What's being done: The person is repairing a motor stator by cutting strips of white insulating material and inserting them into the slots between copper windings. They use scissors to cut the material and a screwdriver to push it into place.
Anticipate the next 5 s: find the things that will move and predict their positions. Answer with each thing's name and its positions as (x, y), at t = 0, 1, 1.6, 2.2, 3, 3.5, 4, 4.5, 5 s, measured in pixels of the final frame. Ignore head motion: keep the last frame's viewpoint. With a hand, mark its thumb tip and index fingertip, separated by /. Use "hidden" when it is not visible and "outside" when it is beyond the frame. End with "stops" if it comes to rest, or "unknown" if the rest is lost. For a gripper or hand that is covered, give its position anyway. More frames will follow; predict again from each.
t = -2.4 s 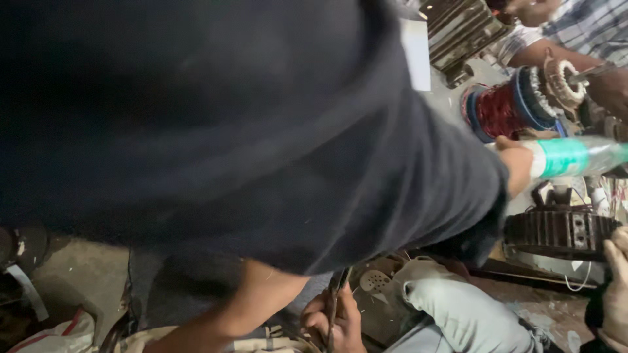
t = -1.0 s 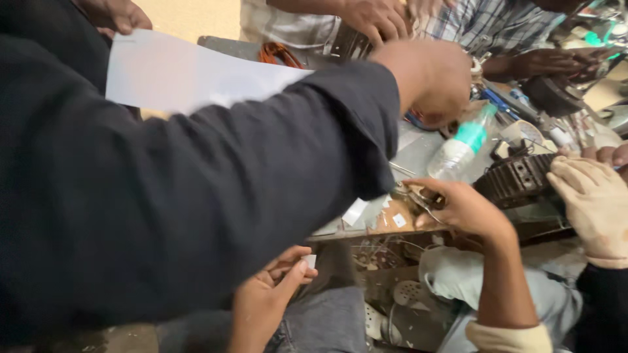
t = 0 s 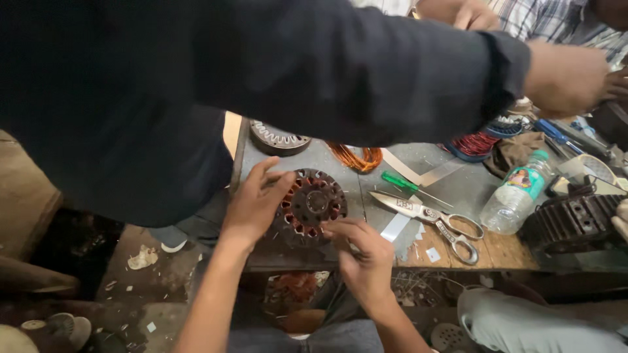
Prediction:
dark stator with shaft and white lettering: (312, 203) (322, 257) (330, 262) (326, 257) (325, 254) (328, 255) (329, 251) (333, 253) (337, 252)
small white insulation piece: hidden (350, 284) (349, 277) (344, 268) (341, 265) (344, 261) (337, 257) (345, 256) (347, 258)
left hand: (292, 175)/(277, 158) (329, 279)/(315, 235) (337, 286)/(325, 241) (328, 269)/(327, 239) (327, 269)/(324, 235) (330, 272)/(326, 238) (327, 277)/(325, 238) (333, 276)/(330, 236) (336, 274)/(335, 238)
right hand: (336, 234)/(329, 223) (353, 299)/(353, 289) (355, 278)/(356, 271) (343, 280)/(342, 267) (350, 281)/(339, 259) (350, 269)/(343, 253) (343, 273)/(338, 253) (353, 284)/(347, 253) (350, 274)/(347, 254)

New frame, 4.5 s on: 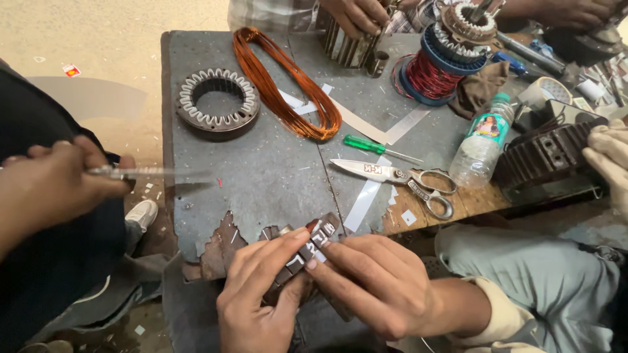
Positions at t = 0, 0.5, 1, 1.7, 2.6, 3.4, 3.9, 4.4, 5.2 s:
dark stator with shaft and white lettering: (305, 252) (310, 250) (312, 254) (292, 240) (306, 225) (309, 222) (322, 231) (323, 230) (306, 222)
green-handled screwdriver: (381, 149) (381, 149) (381, 149) (381, 149) (381, 149) (423, 149) (423, 199) (409, 205) (410, 225)
small white insulation piece: (318, 256) (321, 257) (331, 257) hidden hidden hidden hidden hidden hidden
left hand: (310, 273)/(298, 233) (313, 271)/(304, 236) (315, 275)/(311, 237) (300, 256)/(283, 220) (315, 241)/(290, 204) (329, 243)/(303, 200) (339, 250)/(320, 209) (339, 250)/(322, 209) (323, 233)/(308, 204)
right hand: (333, 282)/(320, 255) (328, 272)/(320, 255) (339, 278)/(327, 256) (391, 329)/(399, 298) (378, 180)/(374, 160) (424, 161)/(432, 151) (392, 209)/(429, 167) (381, 213)/(411, 191) (366, 225)/(400, 214)

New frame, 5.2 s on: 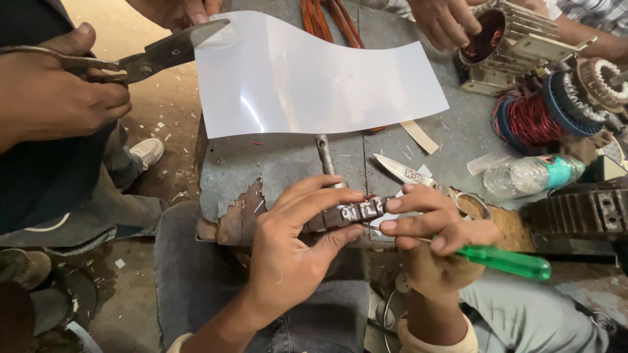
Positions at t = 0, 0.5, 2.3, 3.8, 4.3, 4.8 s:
dark stator with shaft and white lettering: (343, 215) (348, 212) (341, 221) (352, 230) stops
green-handled screwdriver: (461, 251) (465, 225) (461, 163) stops
left hand: (357, 231)/(353, 197) (355, 229)/(350, 194) (350, 238)/(344, 202) (357, 246)/(350, 211) (361, 247)/(354, 210) (363, 244)/(357, 209)
right hand: (406, 236)/(446, 235) (431, 218)/(465, 216) outside (367, 248)/(378, 242) (373, 262)/(371, 249) (382, 260)/(375, 240)

